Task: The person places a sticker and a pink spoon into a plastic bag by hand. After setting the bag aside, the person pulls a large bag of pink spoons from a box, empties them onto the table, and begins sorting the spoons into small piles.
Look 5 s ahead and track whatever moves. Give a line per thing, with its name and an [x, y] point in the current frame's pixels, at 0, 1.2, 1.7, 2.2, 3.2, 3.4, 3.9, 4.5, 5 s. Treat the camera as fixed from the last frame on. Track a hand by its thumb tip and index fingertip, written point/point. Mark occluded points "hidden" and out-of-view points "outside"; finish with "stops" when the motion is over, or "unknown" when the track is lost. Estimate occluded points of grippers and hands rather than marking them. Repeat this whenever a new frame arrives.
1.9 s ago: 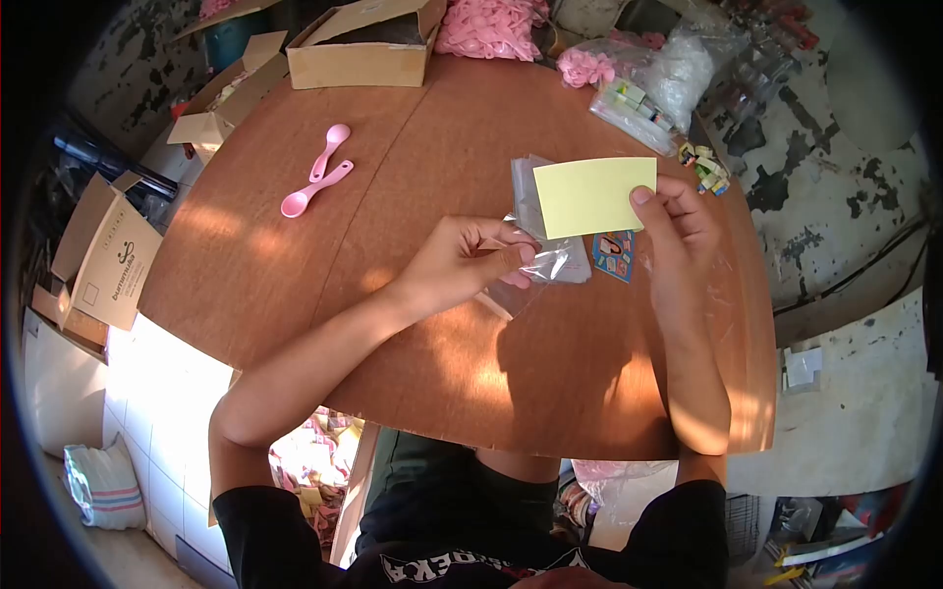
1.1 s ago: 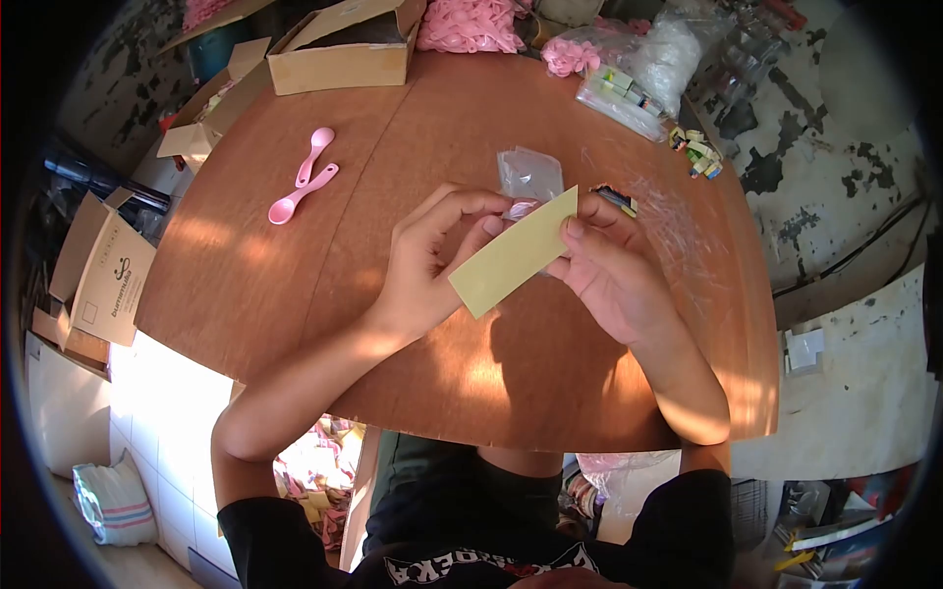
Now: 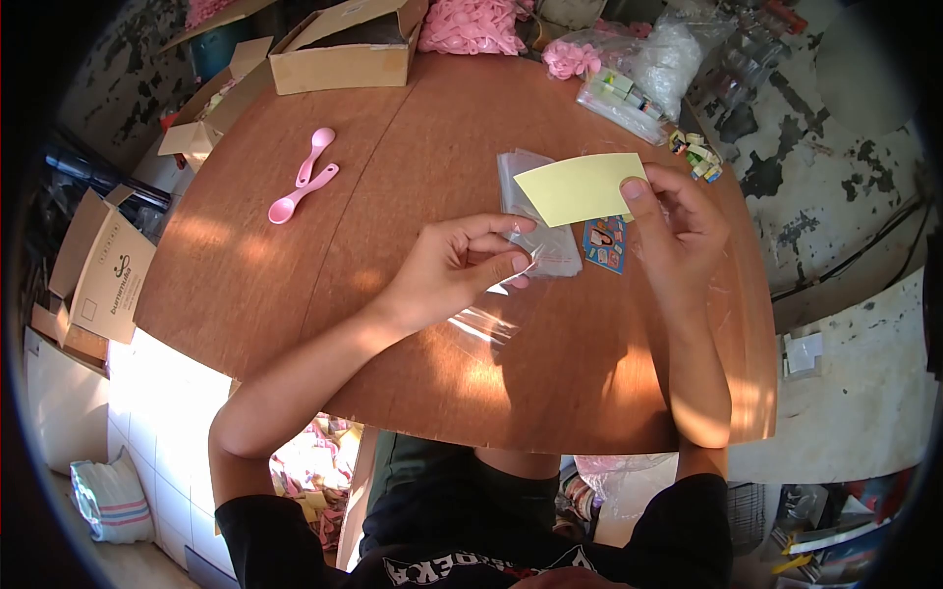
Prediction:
yellow-backed sticker card: [581, 188] [567, 220] [530, 245] [490, 301] [480, 326] [484, 332] [494, 320] [506, 305] [496, 316]
clear plastic bag: [494, 294] [504, 288] [493, 298] [497, 296] [484, 329] [486, 333] [502, 304] [513, 288] [503, 302]
pink plastic spoon: [301, 194] [301, 194] [301, 194] [301, 194] [282, 202] [289, 206] [538, 122] [639, 196] [591, 209]
left hand: [519, 263]/[530, 229] [516, 257]/[526, 210] [523, 263]/[531, 213] [518, 256]/[536, 234] [518, 270]/[527, 245] [523, 279]/[531, 262] [538, 287]/[548, 255] [537, 282]/[538, 233] [534, 294]/[539, 254]
right hand: [628, 184]/[628, 170] [605, 196]/[601, 191] [564, 222]/[568, 224] [527, 282]/[524, 269] [313, 197]/[303, 193] [321, 188]/[310, 183] [561, 154]/[552, 134] [671, 159]/[647, 151] [613, 169]/[593, 169]

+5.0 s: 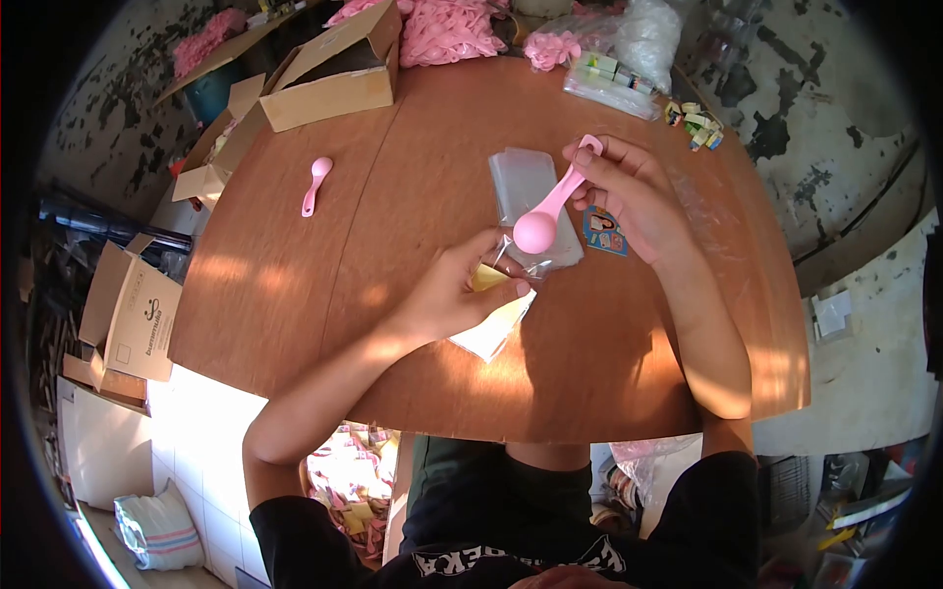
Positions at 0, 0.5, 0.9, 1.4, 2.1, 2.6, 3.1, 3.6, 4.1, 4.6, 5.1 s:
yellow-backed sticker card: [492, 314] [487, 316] [491, 313] [507, 310] [518, 397] [525, 466] [509, 418] [539, 392] [546, 377] [551, 364] [544, 393]
clear plastic bag: [497, 299] [493, 300] [496, 298] [515, 292] [564, 385] [568, 424] [519, 384] [551, 363] [596, 312] [560, 341] [549, 370]
pink plastic spoon: [557, 197] [515, 221] [508, 229] [528, 285] [581, 415] [564, 462] [528, 409] [563, 381] [617, 345] [572, 336] [562, 366]
left hand: [525, 287]/[527, 249] [518, 262]/[524, 237] [515, 252]/[523, 226] [508, 240]/[536, 243] [533, 366]/[550, 332] [535, 432]/[565, 402] [484, 355]/[486, 304] [518, 332]/[520, 269] [527, 359]/[463, 256] [560, 361]/[550, 297] [524, 339]/[528, 321]
right hand: [580, 153]/[563, 157] [526, 205]/[547, 171] [528, 208]/[547, 180] [547, 258]/[557, 243] [594, 346]/[602, 335] [667, 332]/[675, 334] [718, 217]/[716, 192] [559, 382]/[558, 314] [657, 259]/[646, 248] [638, 274]/[603, 259] [578, 337]/[566, 322]

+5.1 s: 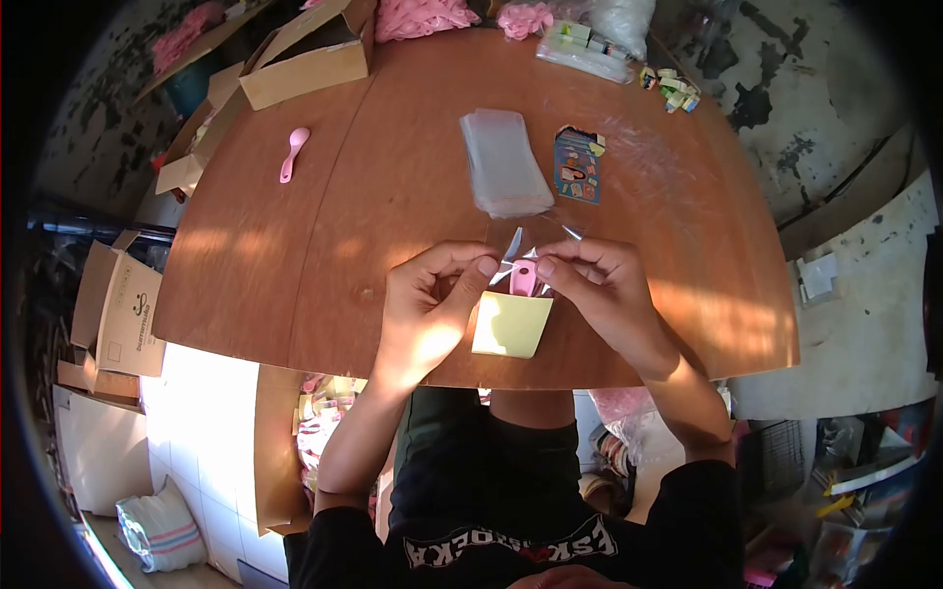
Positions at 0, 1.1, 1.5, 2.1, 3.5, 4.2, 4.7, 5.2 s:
yellow-backed sticker card: [511, 324] [490, 338] [486, 340] [485, 337] hidden hidden hidden hidden
clear plastic bag: [516, 300] [493, 322] [490, 323] [488, 319] hidden hidden hidden hidden
pink plastic spoon: [522, 281] [502, 292] [500, 294] [499, 290] hidden hidden hidden hidden
clear plastic bag: hidden hidden hidden hidden [505, 168] [512, 163] [505, 194] [459, 158]
left hand: [487, 268]/[492, 252] [459, 282]/[476, 275] [469, 278]/[475, 265] [465, 292]/[451, 240] [424, 499]/[449, 470] [488, 202]/[500, 186] [482, 193]/[488, 180] [446, 153]/[455, 145]
right hand: [542, 264]/[531, 253] [547, 294]/[526, 294] [537, 310]/[527, 300] [523, 315]/[528, 304] [520, 189]/[525, 187] [529, 179]/[532, 182] [519, 194]/[526, 189] [569, 406]/[560, 372]

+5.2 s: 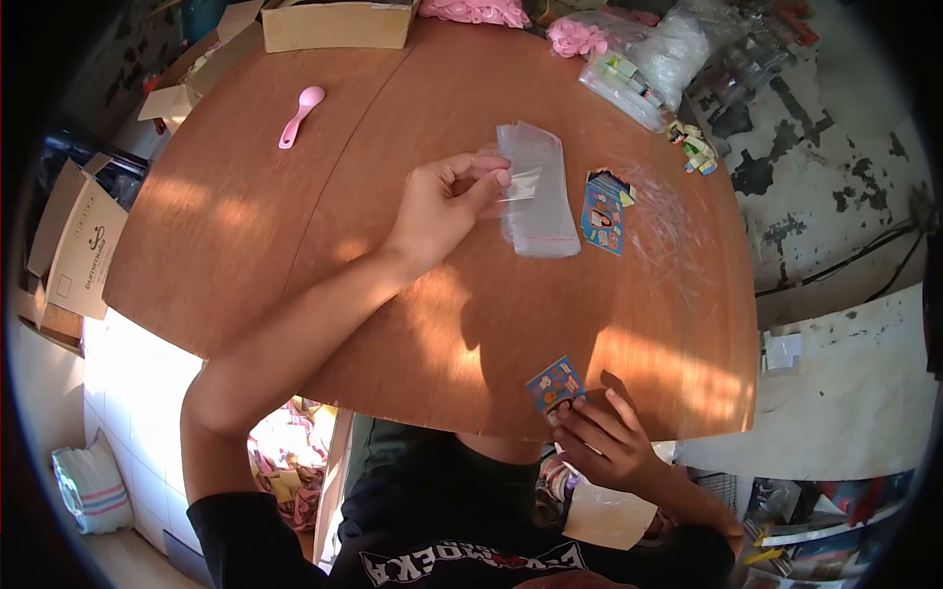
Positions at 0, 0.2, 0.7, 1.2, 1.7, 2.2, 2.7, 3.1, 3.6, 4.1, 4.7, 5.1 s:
pink plastic spoon: [301, 115] [301, 115] [301, 115] [301, 115] [301, 115] [301, 115] [301, 115] [296, 148] [574, 95] [553, 157] [534, 174] [577, 152]
clear plastic bag: [513, 184] [516, 189] [506, 220] [511, 245] [502, 238] [499, 233] [463, 268] [457, 269] [471, 249] [484, 268] [486, 268] [492, 271]
yellow-backed sticker card: [557, 387] [566, 415] [587, 166] [551, 204] [505, 233] [496, 243] [453, 257] [458, 251] [472, 232] [488, 255] [483, 268] [492, 261]
left hand: [502, 175]/[509, 167] [500, 174]/[508, 172] [522, 208]/[529, 205] [532, 225]/[538, 219] [533, 207]/[545, 193] [538, 232]/[542, 174] [487, 193]/[494, 180] [492, 187]/[497, 163] [515, 214]/[511, 172] [535, 237]/[538, 194] [509, 184]/[531, 206] [526, 229]/[527, 153]
right hand: [563, 458]/[562, 427] [587, 452]/[583, 446] [638, 174]/[640, 151] [580, 181]/[579, 165] [554, 208]/[551, 188] [555, 199]/[545, 183] [298, 134]/[284, 128] [300, 142]/[304, 133] [594, 84]/[608, 68] [584, 140]/[599, 115] [551, 158]/[575, 126] [606, 135]/[635, 114]

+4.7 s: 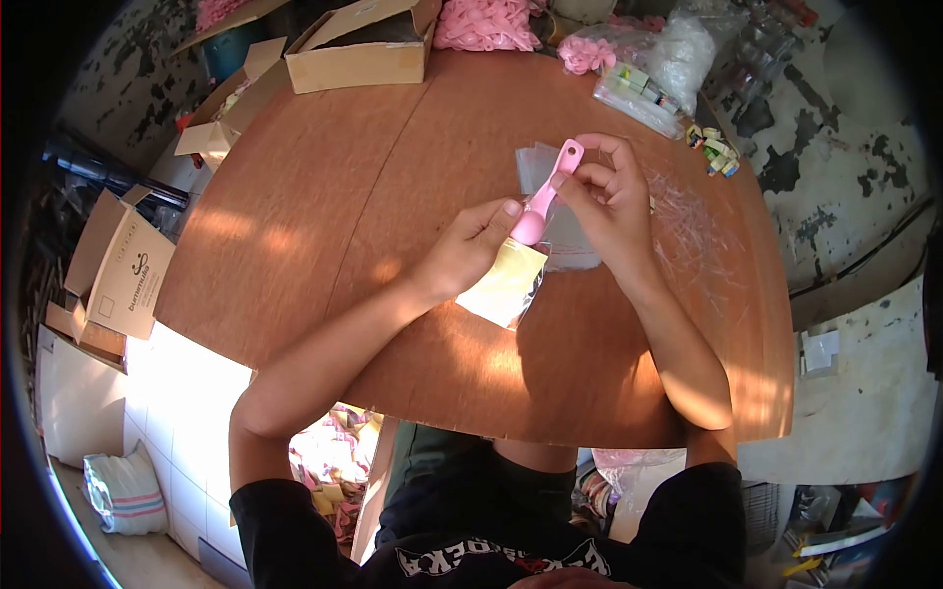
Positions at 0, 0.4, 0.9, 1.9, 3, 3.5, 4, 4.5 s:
pink plastic spoon: [547, 193] [584, 168] [573, 179] [560, 187] [570, 194] [552, 215] [577, 204] [563, 215]
clear plastic bag: [505, 283] [511, 285] [504, 285] [516, 275] [512, 283] [508, 290] [520, 298] [516, 289]
yellow-backed sticker card: [502, 283] [511, 276] [503, 288] [511, 281] [510, 288] [505, 299] stops
left hand: [518, 204]/[545, 223] [538, 245]/[535, 174] [542, 248]/[537, 175] [537, 213]/[548, 187] [532, 207]/[552, 196] [530, 210]/[544, 201] [535, 201]/[554, 187] [541, 209]/[562, 195]
right hand: [555, 177]/[574, 145] [602, 150]/[628, 126] [596, 155]/[613, 139] [570, 171]/[593, 139] [585, 170]/[606, 148] [567, 184]/[586, 167] [598, 170]/[621, 152] [577, 189]/[602, 165]

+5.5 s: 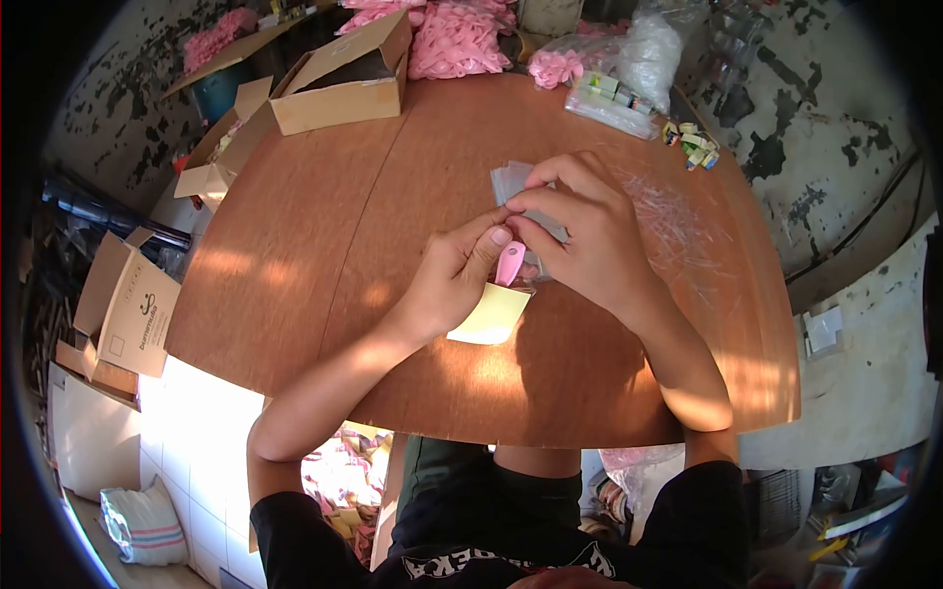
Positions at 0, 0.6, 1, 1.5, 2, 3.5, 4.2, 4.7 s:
pink plastic spoon: [510, 265] [553, 308] [560, 336] [573, 376] [568, 373] [542, 324] [546, 346] [545, 360]
clear plastic bag: [495, 297] [549, 314] [559, 359] [562, 399] [576, 378] [541, 345] [546, 386] [545, 400]
yellow-backed sticker card: [489, 315] [531, 344] [539, 390] [550, 423] [564, 419] [536, 368] [543, 408] [540, 417]
left hand: [503, 227]/[524, 209] [523, 303]/[565, 241] [541, 332]/[567, 269] [554, 367]/[578, 338] [547, 370]/[566, 295] [546, 354]/[536, 292] [515, 339]/[532, 322] [503, 353]/[528, 357]
right hand: [525, 221]/[525, 209] [605, 224]/[603, 222] [627, 291]/[624, 284] [600, 321]/[597, 315] [695, 276]/[699, 269] [576, 328]/[561, 309] [581, 339]/[570, 328] [586, 357]/[574, 359]

